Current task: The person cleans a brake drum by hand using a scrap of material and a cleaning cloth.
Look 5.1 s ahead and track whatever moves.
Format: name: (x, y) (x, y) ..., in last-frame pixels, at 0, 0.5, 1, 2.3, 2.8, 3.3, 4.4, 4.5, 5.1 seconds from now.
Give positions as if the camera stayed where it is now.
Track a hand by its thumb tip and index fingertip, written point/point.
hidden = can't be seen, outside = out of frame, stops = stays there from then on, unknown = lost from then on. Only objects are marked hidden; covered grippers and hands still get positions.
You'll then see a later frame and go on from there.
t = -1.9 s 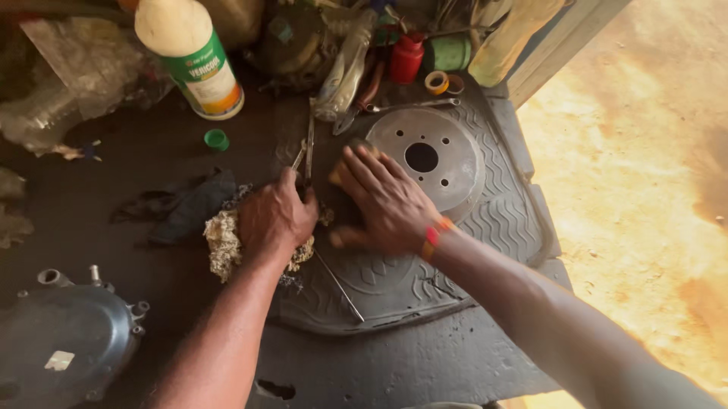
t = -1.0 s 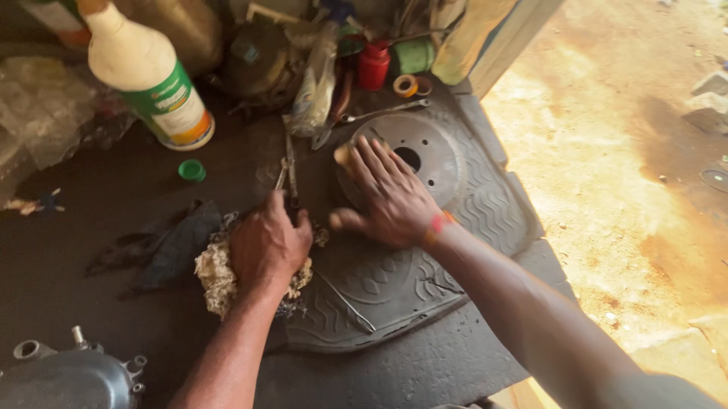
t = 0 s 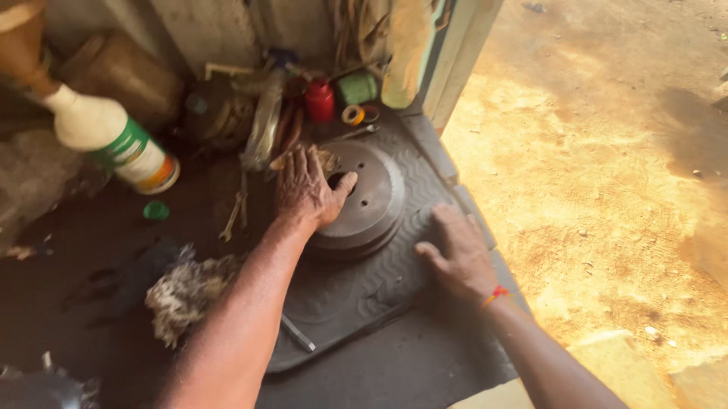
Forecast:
brown scrap of sandpaper: (304, 162) (365, 142) (377, 164) (352, 187) (370, 161) (326, 125) (331, 213) (324, 199) (338, 220)
left hand: (356, 177)/(307, 142) (419, 176)/(373, 124) (425, 217)/(385, 149) (402, 258)/(369, 175) (420, 225)/(385, 149) (383, 169)/(349, 112) (376, 285)/(341, 194) (375, 284)/(341, 189) (386, 291)/(348, 196)
right hand: (424, 243)/(441, 206) (457, 200)/(465, 178) (468, 191)/(485, 179) (451, 189)/(480, 176) (445, 190)/(476, 176) stops

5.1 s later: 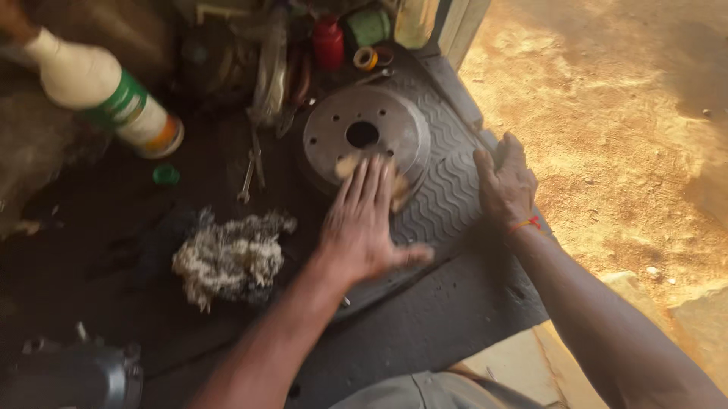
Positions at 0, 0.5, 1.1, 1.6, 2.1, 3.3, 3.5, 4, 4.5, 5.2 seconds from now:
round metal brake drum: (363, 143) (363, 143) (363, 143) (363, 143) (363, 143) (363, 143) (363, 143) (363, 143) (364, 150) (391, 160)
brown scrap of sandpaper: (372, 180) (360, 180) (410, 130) (408, 109) (318, 112) (308, 107) (309, 161) (304, 113) (303, 151) (329, 167)
left hand: (426, 249)/(379, 154) (419, 264)/(375, 165) (457, 200)/(425, 113) (458, 164)/(427, 107) (338, 120)/(316, 92) (323, 104)/(325, 98) (347, 187)/(300, 151) (321, 102)/(306, 94) (324, 154)/(295, 132) (360, 184)/(321, 151)
right hand: (476, 149)/(508, 131) (471, 148)/(504, 130) (470, 149)/(507, 130) (473, 149)/(506, 133) (469, 152)/(502, 135) (470, 150)/(500, 132) (470, 150)/(499, 133) (465, 148)/(496, 130) (359, 135)/(359, 73) (395, 141)/(433, 92)

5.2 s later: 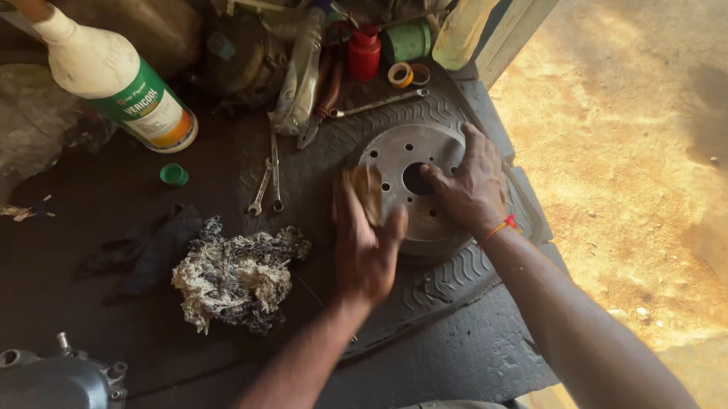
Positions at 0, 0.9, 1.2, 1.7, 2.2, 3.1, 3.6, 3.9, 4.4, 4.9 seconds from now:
round metal brake drum: (419, 187) (413, 167) (417, 151) (419, 155) (418, 155) (419, 159) (409, 146) (412, 156) stops
brown scrap of sandpaper: (361, 193) (362, 196) (368, 146) (363, 164) (367, 154) (362, 153) (367, 165) (355, 152) (357, 152) (387, 183)
left hand: (395, 219)/(351, 173) (426, 228)/(349, 185) (397, 153)/(359, 122) (408, 181)/(354, 148) (423, 194)/(361, 145) (429, 164)/(351, 131) (439, 208)/(362, 155) (428, 180)/(348, 131) (433, 182)/(351, 139) (384, 155)/(369, 161)
right hand: (425, 168)/(470, 122) (419, 151)/(454, 109) (424, 133)/(465, 100) (418, 146)/(457, 109) (426, 143)/(457, 105) (418, 146)/(448, 104) (419, 129)/(451, 92) (406, 141)/(436, 97) (405, 143)/(434, 96) (411, 138)/(440, 96)

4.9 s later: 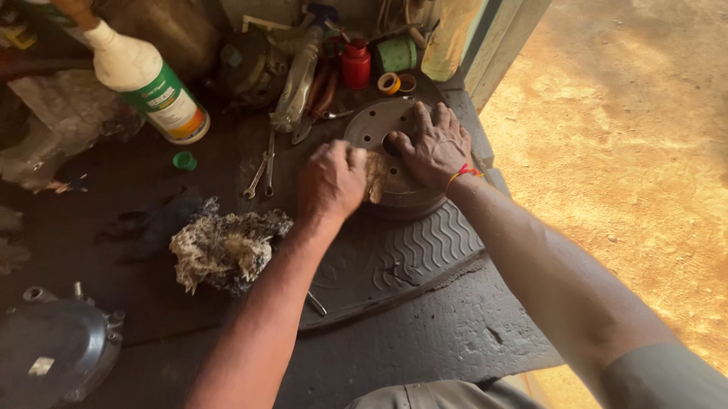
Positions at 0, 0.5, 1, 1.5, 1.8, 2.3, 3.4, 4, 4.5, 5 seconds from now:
round metal brake drum: (396, 153) (402, 160) (390, 154) (393, 155) (394, 154) (397, 156) (395, 155) (395, 156) (401, 149) (416, 144)
brown scrap of sandpaper: (365, 174) (373, 173) (351, 143) (358, 175) (364, 126) (355, 150) (354, 145) (350, 135) (355, 141) (370, 159)
left hand: (361, 146)/(350, 154) (370, 164)/(339, 144) (353, 128)/(345, 107) (361, 166)/(325, 150) (366, 104)/(353, 99) (355, 138)/(334, 125) (356, 133)/(333, 119) (348, 124)/(338, 118) (357, 138)/(345, 126) (370, 158)/(348, 135)
right hand: (391, 136)/(422, 100) (391, 146)/(403, 92) (396, 143)/(434, 115) (394, 146)/(437, 109) (392, 145)/(434, 109) (393, 145)/(434, 108) (398, 138)/(433, 107) (387, 161)/(403, 120) (387, 215)/(391, 143) (369, 200)/(392, 128)

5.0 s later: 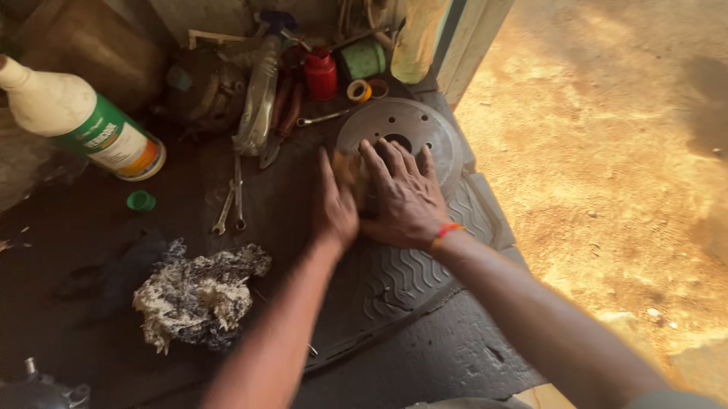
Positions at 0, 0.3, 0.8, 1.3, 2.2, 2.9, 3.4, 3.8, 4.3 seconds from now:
round metal brake drum: (397, 157) (412, 153) (402, 155) (397, 168) (371, 159) (382, 158) stops
brown scrap of sandpaper: (349, 174) (364, 155) (357, 159) (351, 162) (312, 138) (331, 145) (328, 151) stops
left hand: (349, 173)/(323, 150) (369, 158)/(335, 142) (359, 161)/(328, 140) (355, 161)/(329, 140) (319, 136)/(306, 127) (336, 147)/(310, 140) (335, 154)/(304, 140) (344, 154)/(311, 142) (319, 133)/(303, 135)
right hand: (354, 221)/(369, 142) (417, 119)/(437, 83) (441, 99)/(461, 85) (434, 136)/(438, 116) (363, 135)/(391, 92) (368, 140)/(400, 95) stops

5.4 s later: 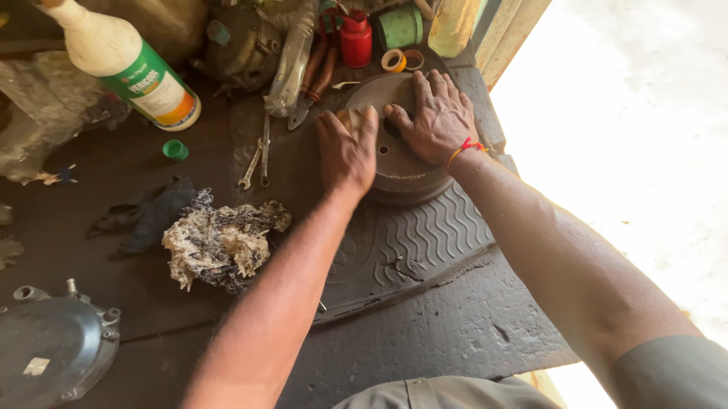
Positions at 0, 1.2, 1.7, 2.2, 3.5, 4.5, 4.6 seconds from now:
brown scrap of sandpaper: (353, 125) (357, 160) (361, 165) (347, 107) (348, 116) (369, 94) (375, 87)
left hand: (374, 113)/(326, 110) (400, 152)/(333, 139) (409, 170)/(340, 145) (371, 91)/(332, 83) (405, 149)/(359, 94) (428, 139)/(386, 79) (435, 122)/(394, 66)
right hand: (389, 108)/(423, 68) (386, 110)/(419, 73) (390, 107)/(423, 71) (388, 104)/(420, 68) (412, 93)/(438, 66) (462, 76)/(484, 56) (473, 76)/(491, 60)

